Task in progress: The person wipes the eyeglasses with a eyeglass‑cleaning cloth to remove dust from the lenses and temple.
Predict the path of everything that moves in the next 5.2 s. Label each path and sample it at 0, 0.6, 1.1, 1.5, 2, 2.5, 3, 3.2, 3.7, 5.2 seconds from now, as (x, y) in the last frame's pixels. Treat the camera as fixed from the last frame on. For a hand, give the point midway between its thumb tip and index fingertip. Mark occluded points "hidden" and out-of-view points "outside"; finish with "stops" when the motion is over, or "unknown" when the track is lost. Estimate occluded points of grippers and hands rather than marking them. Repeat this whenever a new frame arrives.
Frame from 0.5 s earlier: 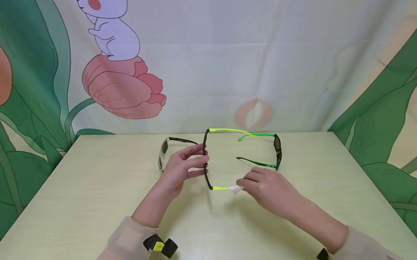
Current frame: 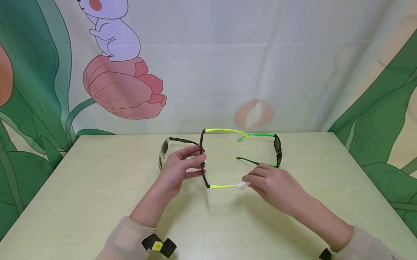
black sunglasses with neon yellow temples: (218, 158) (222, 160) (225, 161) (221, 160) (217, 159) (217, 159) (221, 161) (222, 162) (222, 163) (222, 176)
small white cleaning cloth: (242, 186) (228, 191) (223, 189) (233, 190) (241, 187) (238, 187) (226, 191) (224, 191) (231, 193) (261, 159)
left hand: (200, 149) (205, 152) (209, 153) (204, 152) (199, 151) (200, 150) (204, 153) (206, 153) (204, 153) (205, 161)
right hand: (238, 178) (224, 183) (221, 184) (229, 183) (236, 180) (234, 179) (223, 183) (222, 185) (228, 185) (253, 157)

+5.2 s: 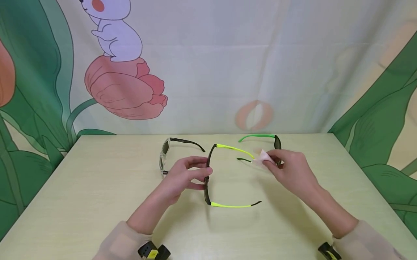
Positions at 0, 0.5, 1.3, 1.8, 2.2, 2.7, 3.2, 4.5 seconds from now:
black sunglasses with neon yellow temples: (223, 176) (231, 187) (237, 193) (234, 185) (231, 180) (232, 183) (237, 192) (236, 180)
small white cleaning cloth: (262, 160) (250, 164) (239, 164) (251, 164) (257, 163) (252, 163) (242, 166) (259, 161)
left hand: (206, 161) (217, 169) (223, 175) (218, 168) (214, 165) (216, 167) (222, 174) (218, 165)
right hand: (253, 158) (242, 163) (234, 161) (244, 161) (248, 161) (245, 161) (236, 162) (250, 159)

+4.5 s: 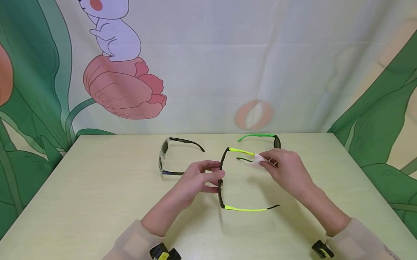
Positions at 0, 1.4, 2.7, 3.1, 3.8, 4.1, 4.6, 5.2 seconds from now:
black sunglasses with neon yellow temples: (236, 180) (224, 161) (220, 155) stops
small white cleaning cloth: (258, 160) (269, 162) (269, 162) (266, 162) (262, 163) stops
left hand: (217, 164) (205, 152) (203, 148) stops
right hand: (249, 159) (260, 160) (260, 159) (257, 158) (255, 159) (256, 162) stops

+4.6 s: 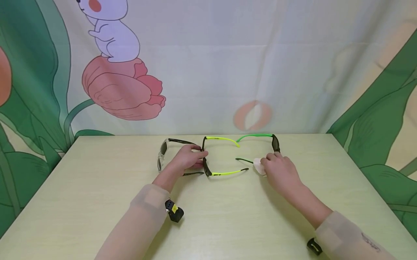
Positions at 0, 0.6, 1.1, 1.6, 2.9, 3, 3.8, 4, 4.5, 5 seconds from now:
black sunglasses with green temples: (265, 152) (265, 152) (265, 151) (267, 147) (257, 141) (254, 145) (242, 155) (242, 156) (237, 160) (233, 158)
small white cleaning cloth: (259, 166) (258, 165) (258, 166) (263, 165) (257, 163) (254, 165) (247, 175) (246, 176) (245, 176) (255, 165)
left hand: (200, 149) (200, 148) (202, 147) (207, 147) (217, 152) (220, 151) (208, 140) (220, 152) (228, 168) (218, 159)
right hand: (256, 163) (256, 163) (254, 163) (257, 159) (249, 160) (247, 162) (242, 171) (241, 171) (240, 172) (248, 162)

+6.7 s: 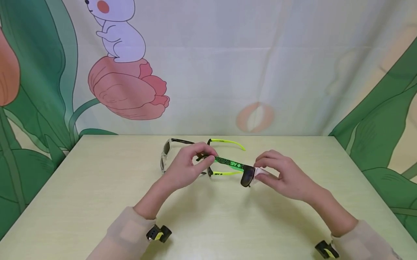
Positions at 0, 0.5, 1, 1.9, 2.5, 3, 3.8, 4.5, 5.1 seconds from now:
small white cleaning cloth: (260, 173) (258, 176) (256, 176) (255, 175) (258, 164) (244, 175) (252, 173) (245, 177) (243, 177)
left hand: (212, 156) (222, 162) (224, 170) (220, 174) (219, 170) stops
right hand: (245, 170) (244, 172) (243, 171) (244, 169) (248, 161) (236, 171) (242, 166) (235, 170) (234, 169)

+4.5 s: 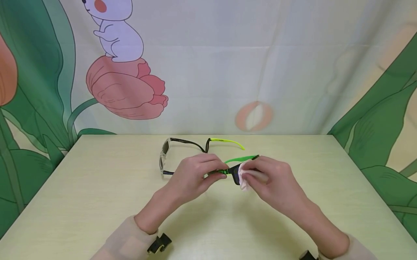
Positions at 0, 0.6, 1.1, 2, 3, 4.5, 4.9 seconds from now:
small white cleaning cloth: (244, 176) (242, 176) (249, 170) (237, 176) (260, 166) (263, 169) (263, 169)
right hand: (234, 170) (232, 168) (239, 162) (227, 170) (250, 159) stops

